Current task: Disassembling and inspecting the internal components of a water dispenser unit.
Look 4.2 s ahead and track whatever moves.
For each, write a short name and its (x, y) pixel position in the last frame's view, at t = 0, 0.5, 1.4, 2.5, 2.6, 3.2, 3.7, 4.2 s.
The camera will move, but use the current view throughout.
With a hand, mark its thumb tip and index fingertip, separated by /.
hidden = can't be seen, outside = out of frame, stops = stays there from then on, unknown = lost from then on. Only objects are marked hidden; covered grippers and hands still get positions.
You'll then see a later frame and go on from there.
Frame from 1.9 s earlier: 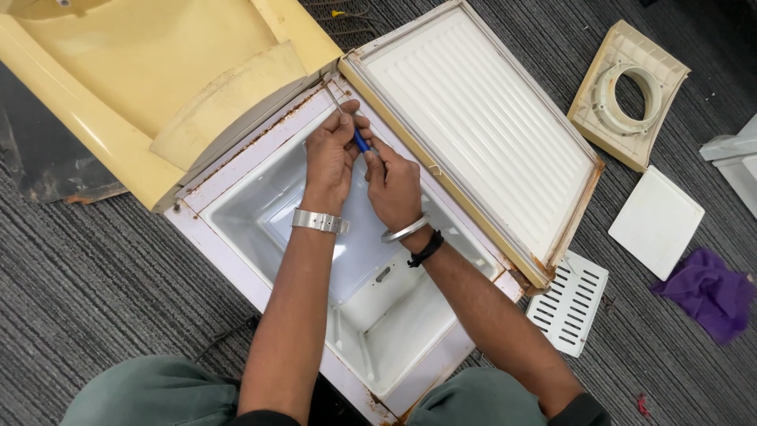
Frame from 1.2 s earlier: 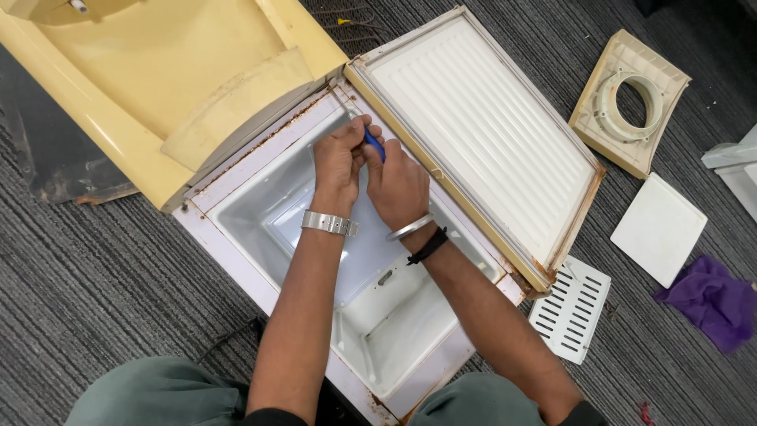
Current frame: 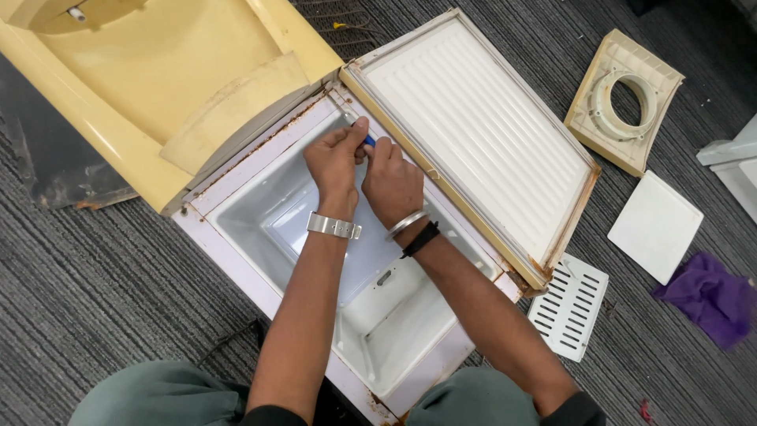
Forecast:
blue-handled screwdriver: (365, 137) (365, 141) (365, 147) (363, 136) (361, 141) (359, 130) (359, 124) (420, 170)
left hand: (363, 126)/(365, 136) (362, 123)/(371, 131) (362, 128)/(370, 127) (356, 124)/(365, 122) (357, 121)/(364, 122) (351, 119)/(361, 119) (355, 125)/(367, 117) (329, 142)/(338, 144)
right hand: (364, 154)/(380, 161) (368, 157)/(379, 163) (366, 156)/(366, 164) (376, 140)/(370, 162) (369, 145)/(370, 155) (371, 141)/(363, 160) (372, 128)/(369, 131) (443, 176)/(424, 199)

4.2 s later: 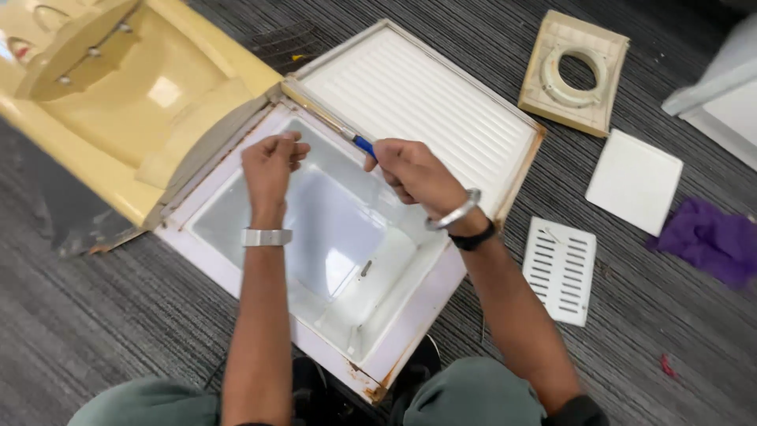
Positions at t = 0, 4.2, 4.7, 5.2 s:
blue-handled screwdriver: (360, 142) (570, 278) (652, 236) (601, 279)
right hand: (379, 144)/(370, 170) (566, 277)/(570, 277) (635, 242)/(628, 237) (586, 270)/(580, 268)

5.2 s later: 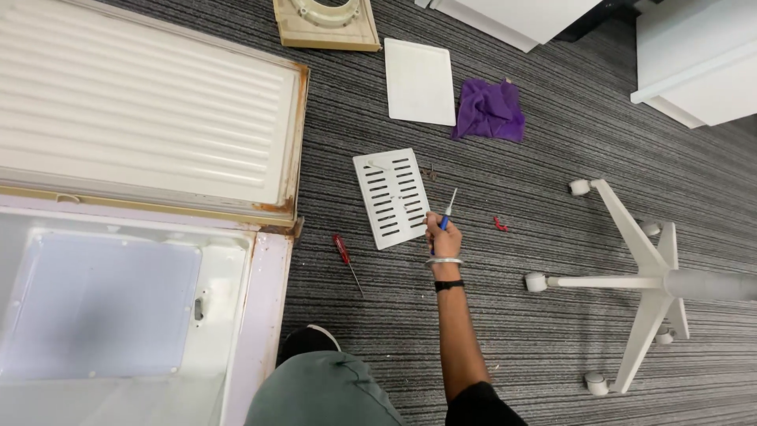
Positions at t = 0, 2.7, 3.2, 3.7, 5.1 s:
blue-handled screwdriver: (446, 218) (421, 219) (397, 207) (434, 163) outside
right hand: (431, 214)/(427, 213) (411, 217)/(417, 220) (390, 208)/(398, 208) (400, 176)/(402, 177) outside

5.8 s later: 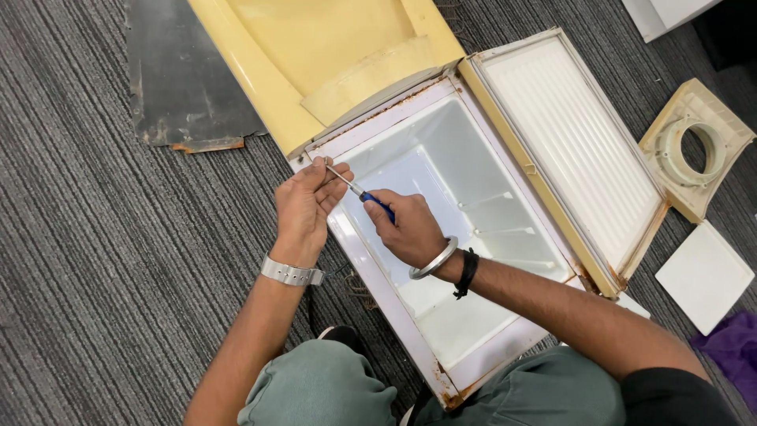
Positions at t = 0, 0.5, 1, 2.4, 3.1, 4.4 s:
blue-handled screwdriver: (365, 196) (365, 196) (367, 194) (355, 189) (350, 188) (349, 185)
left hand: (318, 159)/(331, 164) (318, 160)/(329, 163) (321, 161)/(332, 164) (314, 180)/(325, 182) (313, 160)/(320, 162) (311, 155)/(316, 156)
right hand: (367, 202)/(365, 201) (368, 203)/(364, 201) (370, 200)/(368, 198) (358, 192)/(360, 205) (353, 192)/(352, 202) (350, 188)/(353, 195)

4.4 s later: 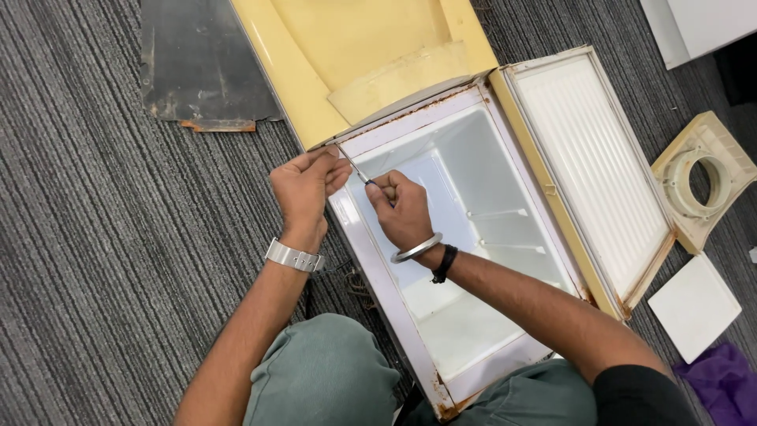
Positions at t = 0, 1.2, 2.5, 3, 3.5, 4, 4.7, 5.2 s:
left hand: (333, 148)/(337, 150) (375, 171)/(373, 198) (376, 159)/(372, 187) (367, 162)/(371, 182) (368, 165)/(369, 190) (358, 165)/(361, 189) (355, 165)/(366, 180) (361, 161)/(362, 181)
right hand: (369, 186)/(371, 192) (378, 177)/(376, 205) (386, 173)/(384, 193) (379, 180)/(377, 200) (382, 177)/(374, 200) (378, 174)/(377, 202) (366, 181)/(365, 193) (370, 178)/(370, 185)

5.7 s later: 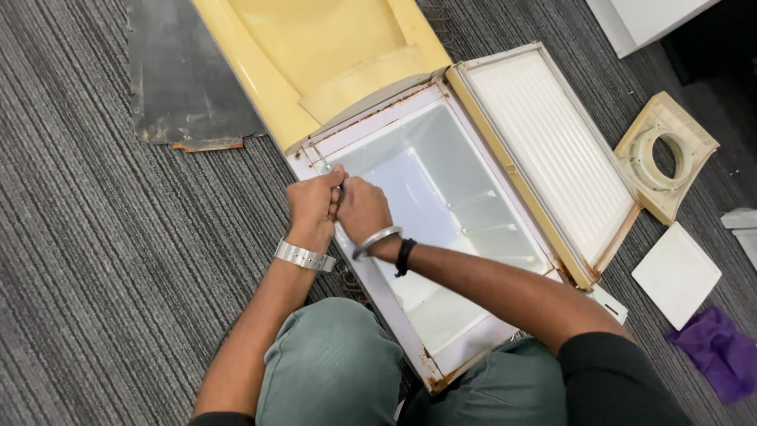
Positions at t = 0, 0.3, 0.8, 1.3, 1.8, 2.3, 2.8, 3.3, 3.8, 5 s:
blue-handled screwdriver: (339, 183) (339, 187) (340, 175) (459, 191) (644, 302) (575, 346) (558, 350) (580, 319) (564, 305) (553, 371)
left hand: (340, 168)/(345, 177) (339, 166)/(342, 178) (289, 152)/(289, 161) (305, 167)/(274, 133) (338, 168)/(325, 138) (379, 170)/(385, 129) (363, 183)/(364, 152) (393, 238)/(395, 211) (383, 336)/(410, 287) (330, 367)/(342, 352)
right hand: (346, 177)/(347, 191) (348, 178)/(344, 197) (354, 175)/(352, 189) (464, 204)/(456, 213) (644, 310)/(622, 309) (579, 350)/(564, 349) (561, 345)/(550, 338) (570, 309)/(558, 312) (555, 307)/(546, 309) (548, 361)/(542, 361)

